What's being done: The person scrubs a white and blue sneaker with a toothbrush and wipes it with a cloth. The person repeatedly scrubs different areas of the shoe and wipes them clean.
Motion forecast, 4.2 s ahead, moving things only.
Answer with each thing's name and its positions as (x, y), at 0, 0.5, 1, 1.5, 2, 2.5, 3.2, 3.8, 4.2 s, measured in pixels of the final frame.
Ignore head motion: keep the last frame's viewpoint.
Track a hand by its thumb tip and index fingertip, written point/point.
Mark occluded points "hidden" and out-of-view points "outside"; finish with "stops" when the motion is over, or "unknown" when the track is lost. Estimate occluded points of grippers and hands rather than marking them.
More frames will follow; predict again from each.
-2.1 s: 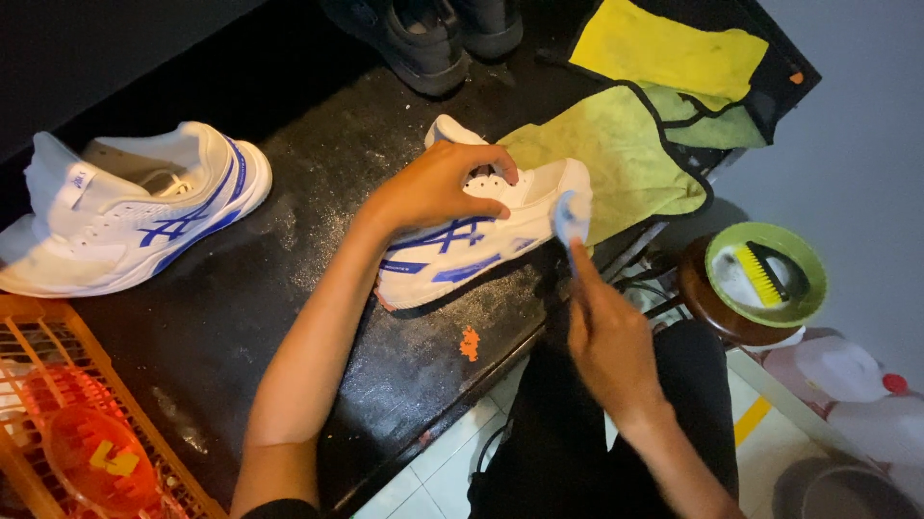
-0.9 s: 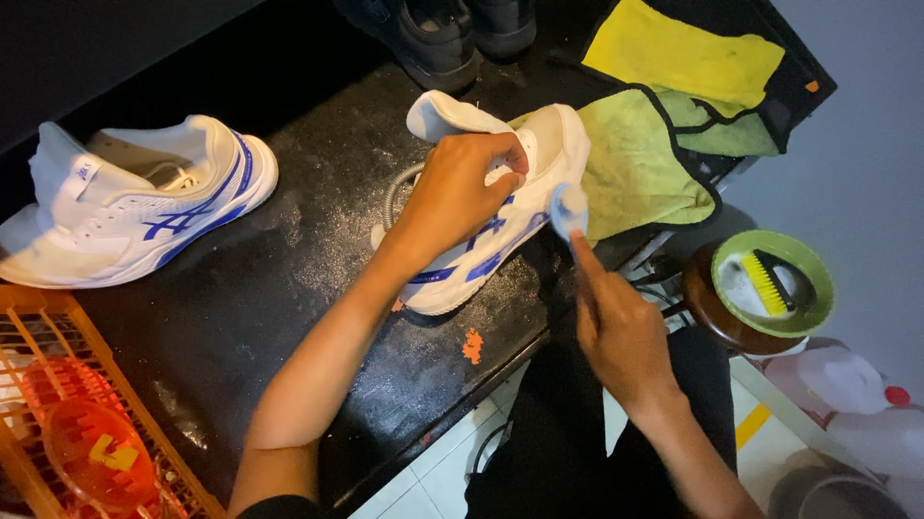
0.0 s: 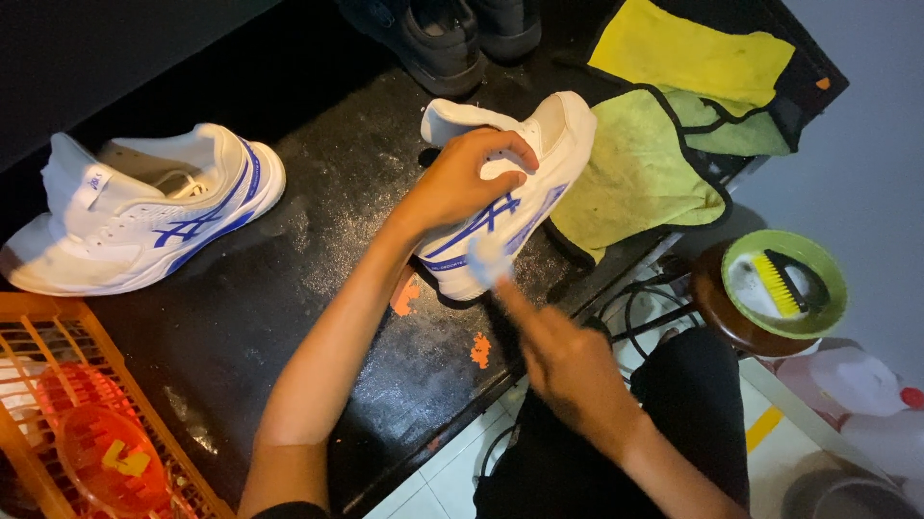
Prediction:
light blue long-handled brush: (502, 285) (515, 293) (546, 244) (502, 298) (493, 310) (514, 286) (515, 281) (509, 279) (505, 288)
right hand: (526, 343)/(503, 281) (542, 336)/(514, 293) (559, 296)/(543, 248) (530, 346)/(499, 301) (519, 360)/(493, 309) (535, 329)/(515, 289) (537, 323)/(514, 282) (548, 316)/(516, 271) (533, 334)/(503, 288)

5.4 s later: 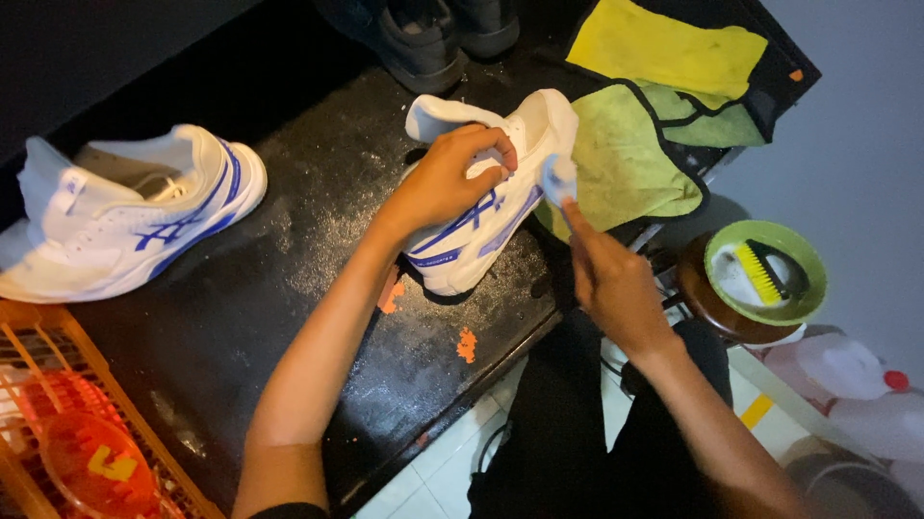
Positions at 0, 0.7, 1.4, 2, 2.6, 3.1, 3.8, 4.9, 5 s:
light blue long-handled brush: (567, 205) (533, 249) (505, 285) (534, 234) (536, 232) (579, 194) (569, 202) (560, 217) (547, 232)
left hand: (506, 171)/(511, 165) (513, 171)/(520, 166) (514, 169)/(520, 164) (512, 169)/(517, 162) (514, 167)/(523, 154) (514, 172)/(523, 156) (509, 176)/(524, 148) (504, 178)/(513, 157) (502, 177)/(511, 156)
right hand: (576, 251)/(561, 201) (553, 290)/(530, 249) (534, 332)/(502, 286) (561, 282)/(535, 238) (562, 284)/(536, 232) (591, 246)/(574, 198) (581, 250)/(561, 208) (580, 268)/(558, 226) (572, 283)/(548, 244)

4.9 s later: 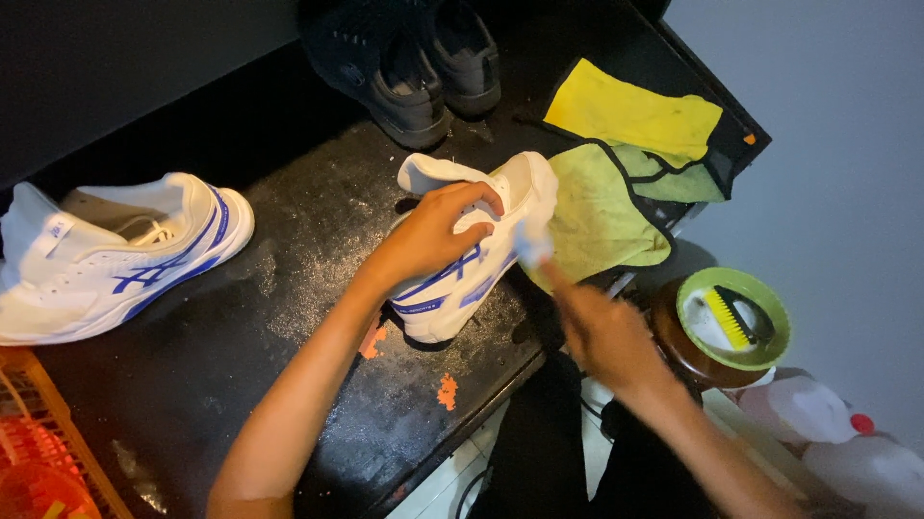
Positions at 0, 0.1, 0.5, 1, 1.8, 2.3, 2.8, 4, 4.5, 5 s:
light blue long-handled brush: (544, 264) (532, 278) (555, 250) (530, 278) (503, 297) (507, 293) (555, 240) (598, 188) (563, 219) (549, 248)
right hand: (563, 313)/(542, 272) (557, 328)/(533, 290) (569, 296)/(551, 258) (542, 313)/(522, 280) (527, 338)/(500, 300) (533, 344)/(512, 301) (572, 279)/(556, 246) (620, 222)/(591, 184) (595, 259)/(565, 218) (571, 288)/(550, 252)

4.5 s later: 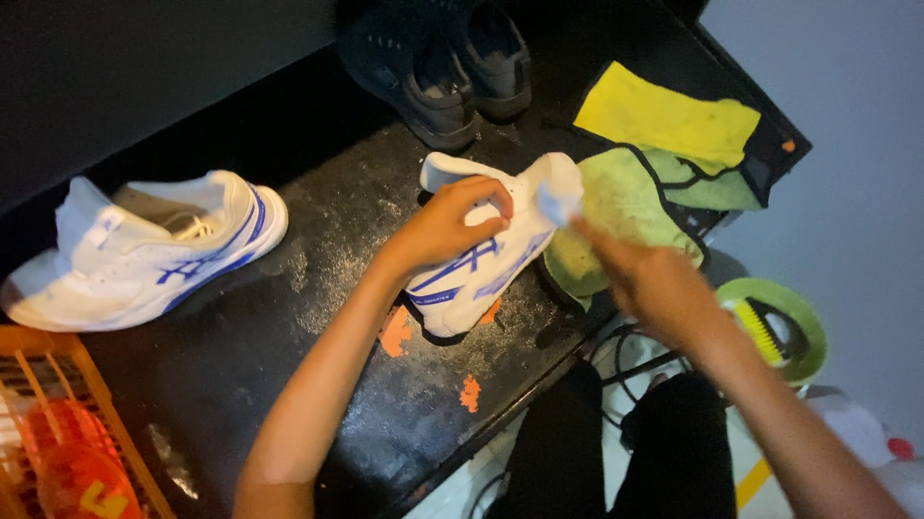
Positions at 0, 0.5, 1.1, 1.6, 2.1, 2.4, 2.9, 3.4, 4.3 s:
light blue long-handled brush: (575, 222) (560, 250) (534, 273) (555, 276) (592, 235) (549, 285) (535, 291) (480, 342) (517, 311)
left hand: (504, 224)/(509, 215) (502, 223)/(510, 208) (503, 222)/(517, 198) (511, 222)/(526, 196) (516, 223)/(533, 202) (513, 224)/(527, 203) (503, 225)/(518, 207) stops
right hand: (606, 263)/(576, 221) (581, 291)/(561, 254) (562, 322)/(533, 277) (585, 327)/(560, 278) (602, 287)/(592, 235) (567, 329)/(547, 285) (545, 343)/(537, 289) (515, 401)/(485, 342) (539, 362)/(518, 316)

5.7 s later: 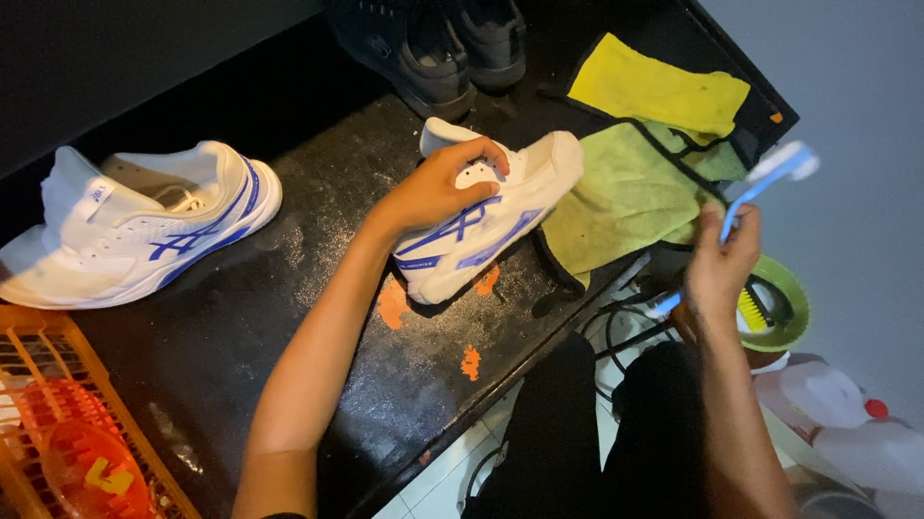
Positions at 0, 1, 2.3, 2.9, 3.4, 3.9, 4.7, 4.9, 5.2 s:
white and blue sneaker: (482, 216) (475, 226) (464, 216) (461, 217) (463, 219) (467, 212) stops
light blue long-handled brush: (736, 213) (591, 190) (451, 339) (433, 372) (586, 336) (736, 290) (473, 292) (470, 295) (464, 319)
light green cloth with black trim: (624, 195) (569, 214) (504, 228) (489, 237) (516, 233) (651, 232) (521, 264) (514, 265) (506, 272)
left hand: (495, 185)/(507, 167) (499, 194)/(513, 176) (491, 188)/(503, 170) (488, 187)/(502, 183) (486, 189)/(499, 188) (477, 179)/(487, 173) (482, 182)/(494, 170) stops
right hand: (714, 210)/(720, 216) (575, 212)/(574, 171) (449, 310)/(456, 302) (424, 332)/(437, 327) (518, 314)/(510, 304) (768, 280)/(769, 250) (456, 321)/(473, 327) (458, 325)/(472, 330) (461, 348)/(475, 352)

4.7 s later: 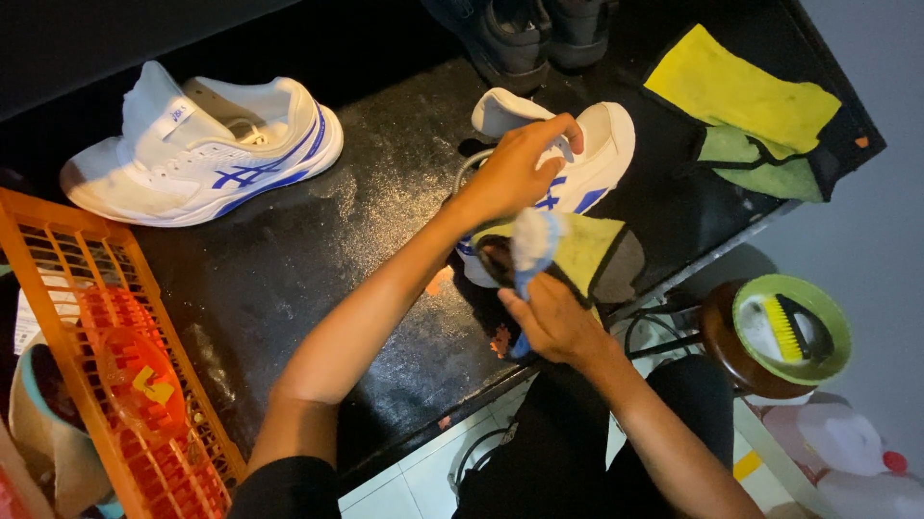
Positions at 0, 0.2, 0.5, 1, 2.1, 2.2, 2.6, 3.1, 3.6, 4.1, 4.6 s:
white and blue sneaker: (546, 185) (547, 184) (545, 189) (543, 193) (541, 204) (542, 205) (538, 203) (524, 212) (532, 203) stops
light blue long-handled brush: (527, 274) (524, 276) (514, 300) (612, 265) (755, 159) (756, 157) (701, 205) (618, 247) (553, 266) (569, 247) (535, 270)
light green cloth with black trim: (580, 254) (574, 253) (564, 260) (576, 269) (679, 208) (677, 211) (691, 220) stops
left hand: (559, 161)/(575, 151) (561, 162)/(574, 156) (566, 165)/(579, 158) (561, 158)/(571, 153) (568, 184)/(590, 166) (569, 185)/(591, 166) (570, 184)/(584, 143) (557, 195)/(580, 173) (561, 179)/(574, 165) (557, 173)/(571, 159) (557, 167)/(571, 152)
right hand: (505, 300)/(520, 309) (508, 305)/(520, 312) (508, 328)/(520, 334) (587, 274)/(580, 292) (729, 167)/(728, 183) (728, 168)/(723, 181) (683, 218)/(654, 198) (622, 284)/(624, 229) (575, 325)/(551, 264) (583, 311)/(567, 244) (559, 331)/(532, 269)

